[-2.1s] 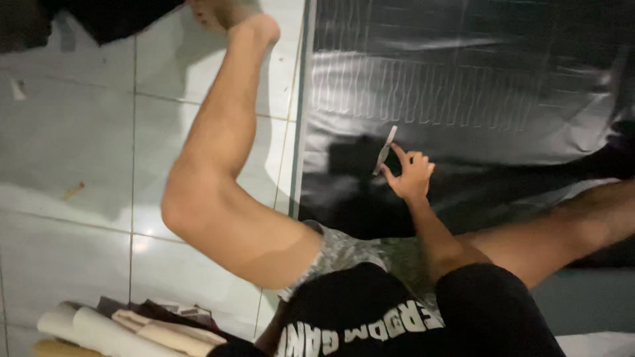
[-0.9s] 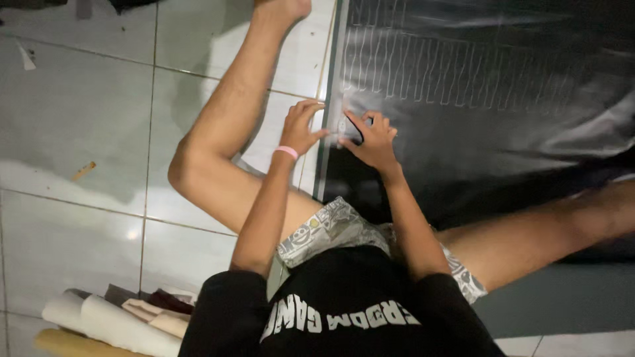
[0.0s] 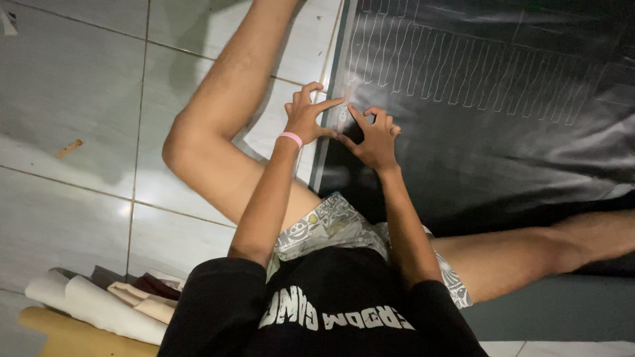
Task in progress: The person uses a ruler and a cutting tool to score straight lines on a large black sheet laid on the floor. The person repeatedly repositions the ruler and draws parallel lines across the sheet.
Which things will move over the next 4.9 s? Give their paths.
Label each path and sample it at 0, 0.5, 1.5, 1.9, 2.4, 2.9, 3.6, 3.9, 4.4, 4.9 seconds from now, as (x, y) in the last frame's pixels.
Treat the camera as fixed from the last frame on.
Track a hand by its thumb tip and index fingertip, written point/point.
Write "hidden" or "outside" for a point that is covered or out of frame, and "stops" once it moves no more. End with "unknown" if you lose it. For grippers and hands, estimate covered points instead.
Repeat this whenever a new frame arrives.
small white ruler-like template strip: (343, 113) (353, 110) (354, 105) (342, 111) (343, 112) (344, 116) (353, 115) (353, 113) (355, 112) (360, 102)
thin black marking tool: hidden hidden (357, 80) (354, 115) (351, 137) (354, 120) (384, 126) (385, 125) (386, 121) (348, 117)
left hand: (336, 140)/(341, 103) (349, 124)/(349, 107) (355, 126)/(364, 100) (333, 122)/(341, 109) (337, 134)/(345, 99) (337, 137)/(347, 95) (345, 140)/(356, 97) (345, 142)/(355, 99) (345, 132)/(355, 100) (377, 133)/(374, 102)
right hand: (338, 140)/(351, 109) (356, 123)/(366, 99) (364, 87)/(360, 81) (358, 123)/(354, 118) (360, 142)/(352, 137) (367, 119)/(361, 115) (405, 127)/(396, 124) (404, 126)/(395, 123) (404, 120)/(395, 116) (356, 135)/(353, 129)

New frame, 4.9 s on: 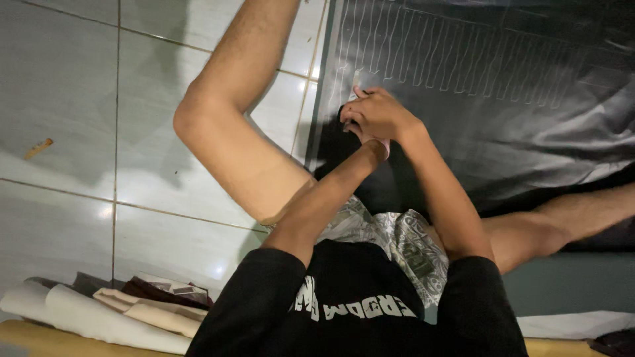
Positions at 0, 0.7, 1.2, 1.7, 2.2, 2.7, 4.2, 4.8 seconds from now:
small white ruler-like template strip: (353, 94) (356, 105) (352, 106) (352, 104) (364, 107) (365, 106) (367, 98) (363, 108)
thin black marking tool: (343, 109) (368, 87) (358, 138) (361, 110) (393, 119) (397, 113) (377, 77) (366, 139)
left hand: (371, 126)/(367, 95) (344, 123)/(351, 106) (344, 127)/(355, 86) (341, 129)/(351, 82) (357, 135)/(367, 87) (354, 126)/(365, 89) (379, 116)/(379, 101) (355, 131)/(363, 100)
right hand: (352, 127)/(348, 121) (380, 100)/(372, 95) (370, 143)/(362, 135) (373, 113)/(366, 110) (411, 122)/(403, 117) (415, 116)/(408, 110) (389, 76)/(383, 74) (382, 154)/(372, 143)

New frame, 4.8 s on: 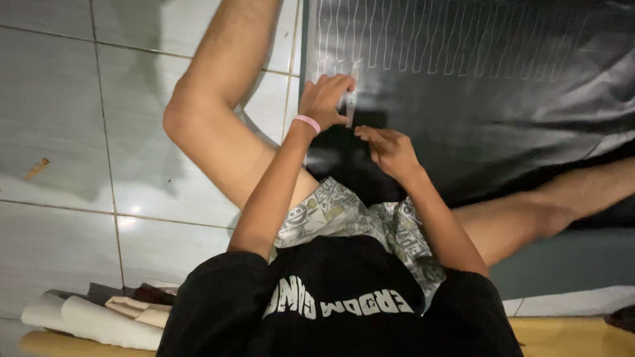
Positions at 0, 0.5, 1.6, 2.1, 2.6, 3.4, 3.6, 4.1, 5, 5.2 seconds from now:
small white ruler-like template strip: (352, 98) (355, 98) (371, 98) (371, 86) (372, 86) (372, 97) (374, 98) (374, 101) (382, 102) (382, 101)
thin black marking tool: (356, 130) (363, 104) (397, 110) (401, 83) (391, 104) (377, 133) (382, 131) (384, 109) (414, 113) (414, 111)
left hand: (346, 122)/(351, 90) (346, 124)/(353, 75) (364, 128)/(372, 80) (375, 110)/(377, 90) (364, 117)/(380, 95) (366, 123)/(367, 101) (366, 123)/(370, 97) (367, 126)/(372, 89) (376, 131)/(381, 93) (377, 131)/(382, 91)
right hand: (373, 144)/(362, 134) (377, 107)/(368, 102) (415, 112)/(407, 108) (412, 86)/(403, 83) (378, 114)/(373, 106) (391, 142)/(380, 132) (396, 135)/(388, 127) (397, 107)/(390, 107) (436, 111)/(426, 108) (435, 110)/(426, 106)

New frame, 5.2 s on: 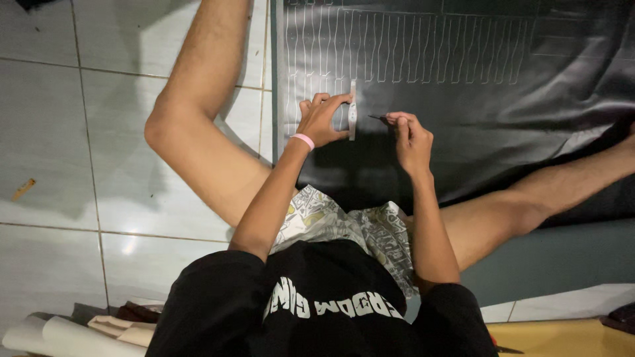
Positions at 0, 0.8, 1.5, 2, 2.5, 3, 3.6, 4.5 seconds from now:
thin black marking tool: (382, 118) (383, 117) (368, 93) (357, 75) (357, 147) (361, 117) (364, 99) (392, 113)
left hand: (350, 139)/(352, 100) (349, 138)/(353, 99) (368, 116)/(379, 100) (357, 127)/(371, 102) (346, 128)/(347, 107) (347, 127)/(349, 96) (347, 127)/(349, 94) (349, 127)/(352, 88)
right hand: (401, 116)/(393, 113) (400, 116)/(393, 113) (356, 134)/(351, 126) (369, 73)/(362, 74) (374, 155)/(360, 141) (374, 121)/(368, 119) (380, 99)/(372, 99) (414, 112)/(406, 111)

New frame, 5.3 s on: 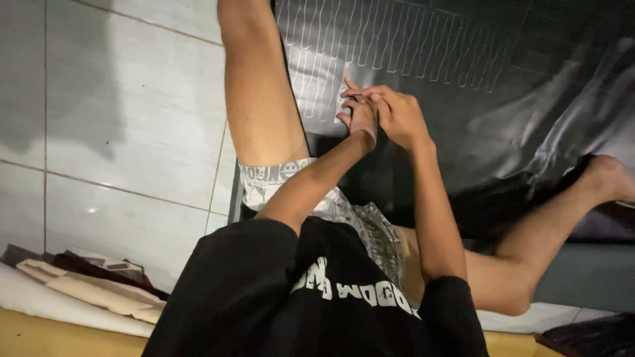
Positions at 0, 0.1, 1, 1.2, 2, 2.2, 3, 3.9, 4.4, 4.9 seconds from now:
small white ruler-like template strip: (342, 95) (349, 93) (361, 90) (363, 73) (356, 95) (357, 97) (370, 96) (370, 95) (370, 77) (372, 88)
thin black marking tool: (355, 96) (355, 101) (371, 57) (371, 64) (365, 106) (367, 102) (403, 104) (401, 105) (409, 71) (400, 70)
left hand: (336, 112)/(353, 89) (342, 108)/(356, 82) (370, 106)/(377, 87) (357, 96)/(362, 86) (349, 117)/(357, 78) (349, 118)/(357, 79) (362, 123)/(371, 83) (363, 122)/(372, 81) (382, 100)/(382, 88) (374, 120)/(388, 94)
right hand: (377, 97)/(368, 94) (365, 99)/(358, 100) (385, 59)/(379, 56) (386, 75)/(379, 69) (377, 112)/(369, 109) (379, 103)/(371, 103) (421, 106)/(414, 102) (418, 106)/(412, 101) (423, 78)/(413, 72) (372, 117)/(367, 109)

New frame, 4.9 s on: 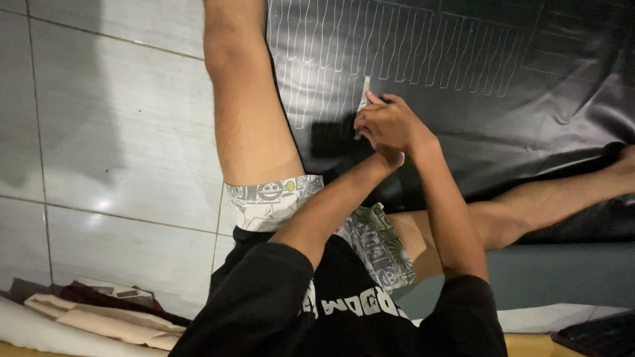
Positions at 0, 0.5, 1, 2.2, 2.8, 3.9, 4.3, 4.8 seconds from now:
small white ruler-like template strip: (363, 103) (367, 95) (363, 109) (374, 111) (373, 111) (375, 113) (375, 112) (377, 104)
thin black marking tool: (390, 90) (382, 89) (368, 142) (408, 121) (404, 120) (408, 116) (415, 114) hidden
left hand: (367, 134)/(379, 108) (373, 115)/(374, 111) (357, 132)/(359, 110) (368, 137)/(376, 100) (368, 136)/(376, 99) (367, 137)/(380, 99) (368, 134)/(378, 101) (408, 132)/(400, 106)
right hand: (366, 135)/(360, 127) (393, 90)/(386, 88) (380, 149)/(373, 142) (430, 122)/(420, 119) (426, 121)/(417, 118) (426, 117)/(420, 113) (436, 112)/(427, 107) (379, 131)/(375, 129)

